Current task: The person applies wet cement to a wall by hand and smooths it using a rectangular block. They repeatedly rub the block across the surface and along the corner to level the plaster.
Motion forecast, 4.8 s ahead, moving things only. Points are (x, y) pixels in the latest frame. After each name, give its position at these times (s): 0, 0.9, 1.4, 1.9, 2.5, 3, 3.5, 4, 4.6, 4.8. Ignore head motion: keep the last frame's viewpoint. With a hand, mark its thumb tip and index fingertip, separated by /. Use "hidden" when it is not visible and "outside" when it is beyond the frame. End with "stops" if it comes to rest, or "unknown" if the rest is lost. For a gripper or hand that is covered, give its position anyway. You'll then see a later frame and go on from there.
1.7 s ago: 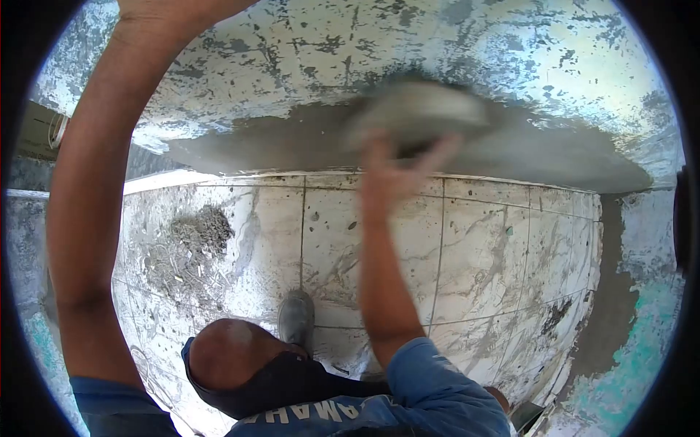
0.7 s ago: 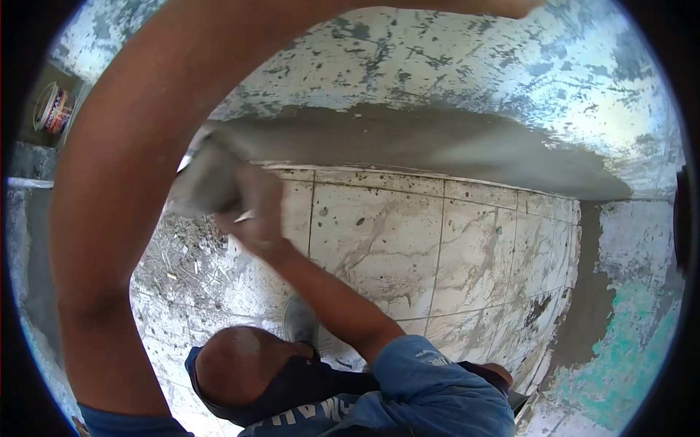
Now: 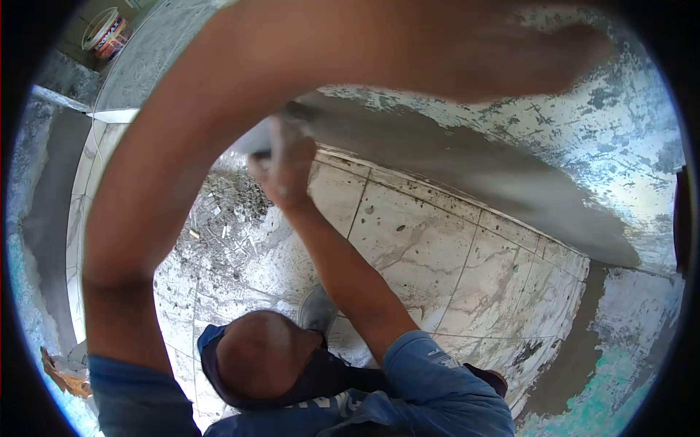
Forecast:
gray rectangular smoothing block: (260, 137) (336, 221) (276, 125) (282, 129) (270, 113) (265, 113) (277, 104) (218, 140) (269, 42) (248, 54)
right hand: (258, 157)/(289, 121) (383, 224)/(345, 227) unknown

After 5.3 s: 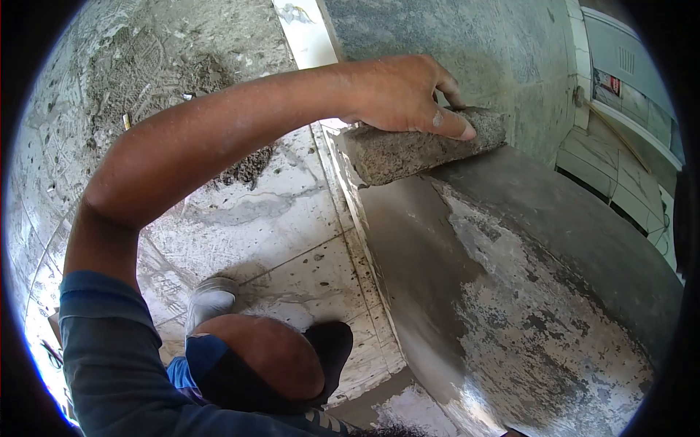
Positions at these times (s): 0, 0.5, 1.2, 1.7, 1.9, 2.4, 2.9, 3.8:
gray rectangular smoothing block: (421, 147) (487, 102) (542, 84) (408, 220) (411, 303) (416, 297) (416, 322) (419, 321)
left hand: (471, 142)/(444, 102) (547, 107)/(520, 80) (593, 73)/(553, 9) (416, 239)/(364, 172) (411, 310)/(397, 262) (410, 302)/(393, 254) (409, 332)/(418, 297) (407, 320)/(420, 284)

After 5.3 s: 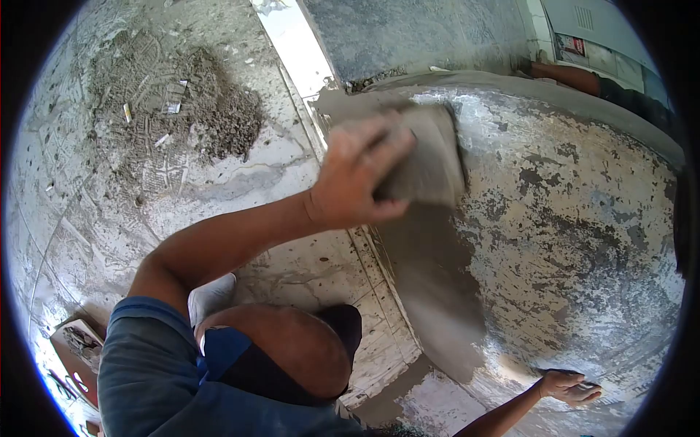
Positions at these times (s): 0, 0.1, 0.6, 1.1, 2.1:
gray rectangular smoothing block: (421, 156) (394, 115) (378, 113) (382, 131) (365, 181)
left hand: (404, 198)/(416, 153) (396, 165)/(382, 99) (388, 165)/(351, 101) (391, 186)/(366, 120) (367, 202)/(343, 159)

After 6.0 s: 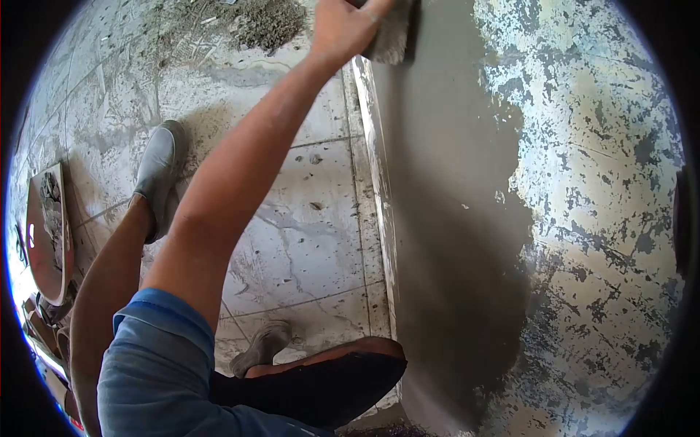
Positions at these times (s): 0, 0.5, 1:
gray rectangular smoothing block: hidden (429, 248) (443, 312)

